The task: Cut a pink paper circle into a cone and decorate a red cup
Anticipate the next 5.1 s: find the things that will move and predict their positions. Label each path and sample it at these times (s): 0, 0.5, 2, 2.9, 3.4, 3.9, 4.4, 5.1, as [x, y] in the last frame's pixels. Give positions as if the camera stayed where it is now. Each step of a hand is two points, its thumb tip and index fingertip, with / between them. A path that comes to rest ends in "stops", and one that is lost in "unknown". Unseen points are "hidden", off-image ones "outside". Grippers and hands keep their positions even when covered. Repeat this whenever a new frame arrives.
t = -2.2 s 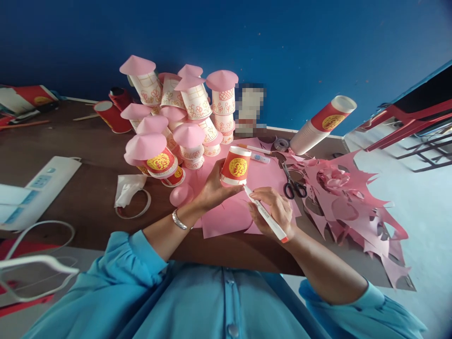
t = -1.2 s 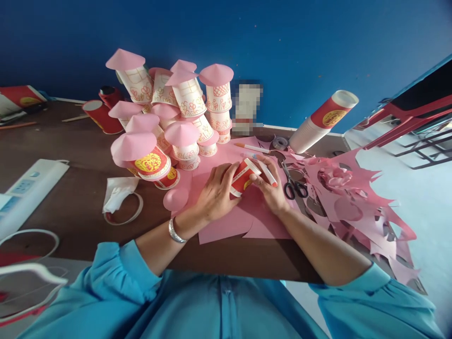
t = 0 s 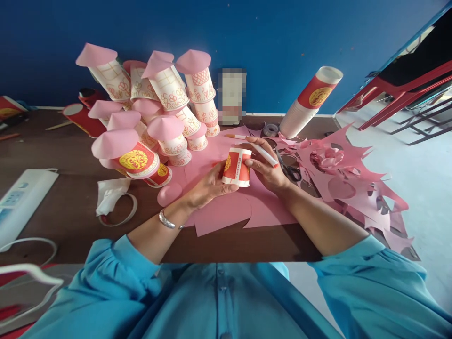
red paper cup with gold emblem: [237, 167] [233, 166] [228, 163] [229, 164] [228, 163] [223, 160] [227, 163] [231, 167]
white marker with red end: [263, 153] [264, 154] [266, 160] [271, 200] [269, 200] [258, 160] [256, 163] [253, 165]
left hand: [238, 186]/[240, 163] [239, 189]/[239, 156] [231, 184]/[233, 161] [236, 186]/[233, 160] [235, 184]/[234, 163] [235, 181]/[227, 156] [243, 187]/[221, 151] [240, 187]/[225, 154]
right hand: [245, 162]/[248, 141] [259, 146]/[246, 141] [251, 150]/[248, 149] [249, 184]/[246, 187] [247, 183]/[244, 185] [247, 163]/[248, 141] [248, 163]/[246, 148] [246, 166]/[242, 152]

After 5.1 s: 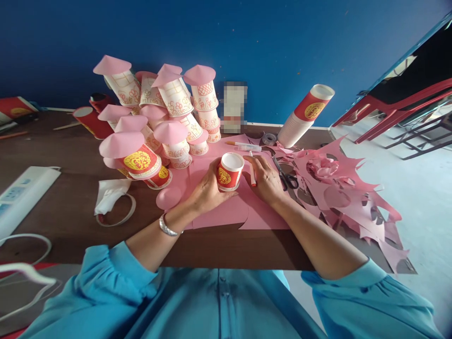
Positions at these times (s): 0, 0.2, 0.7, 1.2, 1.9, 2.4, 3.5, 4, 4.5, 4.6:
red paper cup with gold emblem: [230, 172] [233, 176] [227, 182] stops
white marker with red end: [252, 170] [254, 170] [263, 161] [254, 142] [243, 141] [250, 149] [262, 161] [252, 158] [246, 161] [247, 160]
white marker with orange end: [244, 144] [244, 144] [244, 144] [244, 144] [235, 145] [241, 148] [248, 156] hidden hidden hidden
small orange marker cap: [230, 142] [230, 142] [230, 142] [230, 142] [229, 144] [232, 146] [242, 154] hidden hidden hidden
left hand: [238, 191]/[225, 159] [236, 195]/[230, 163] [240, 197]/[227, 157] [213, 164]/[214, 157] [218, 164]/[220, 161] [213, 166]/[214, 160] [217, 172]/[218, 174] [221, 165]/[220, 165] [214, 172]/[221, 169] [215, 173]/[222, 170]
right hand: [245, 172]/[242, 158] [251, 172]/[245, 157] [256, 161]/[251, 153] [254, 146]/[246, 138] [244, 148]/[237, 141] [248, 154]/[239, 147] [246, 154]/[245, 153] [240, 160]/[241, 162] [236, 162]/[237, 166] [236, 161]/[238, 168]

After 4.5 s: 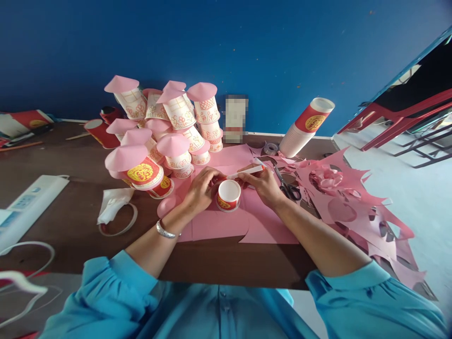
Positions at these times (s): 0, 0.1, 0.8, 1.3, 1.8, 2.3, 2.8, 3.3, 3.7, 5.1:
red paper cup with gold emblem: [229, 195] [229, 195] [229, 195] [229, 195] [229, 195] [229, 195] [229, 195] [229, 195] [229, 195] [216, 185]
white marker with red end: [246, 172] [248, 172] [238, 175] stops
white marker with orange end: hidden hidden [249, 168] [240, 176] [236, 174] [238, 173] [243, 173] [289, 138] [256, 158] [244, 237]
small orange marker cap: hidden hidden [240, 164] [225, 175] [224, 174] [223, 174] [216, 181] [181, 167] hidden hidden
left hand: [215, 183]/[222, 180] [216, 183]/[223, 181] [216, 183]/[220, 184] [220, 177]/[224, 172] [223, 175]/[221, 174] [217, 175]/[216, 179] [209, 178]/[206, 192] [175, 164]/[189, 176] [215, 182]/[221, 182] [214, 175]/[218, 177]
right hand: [237, 174]/[238, 177] [236, 173]/[239, 179] [256, 171]/[250, 165] [239, 178]/[234, 176] [242, 175]/[238, 174] [243, 170]/[243, 176] [249, 170]/[242, 175] [303, 132]/[291, 141] [266, 152]/[260, 156] [228, 223]/[227, 225]

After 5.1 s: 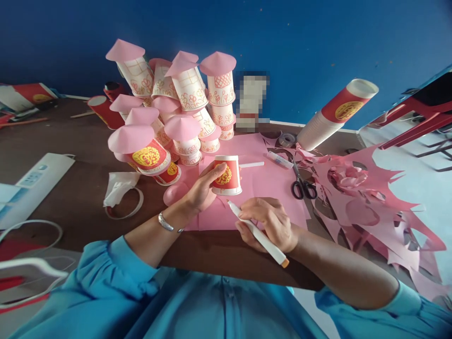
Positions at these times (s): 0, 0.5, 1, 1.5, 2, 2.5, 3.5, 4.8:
white marker with orange end: [259, 235] [263, 226] [261, 225] [261, 225] stops
right hand: [240, 219]/[241, 221] [245, 207]/[243, 212] [243, 206]/[241, 212] stops

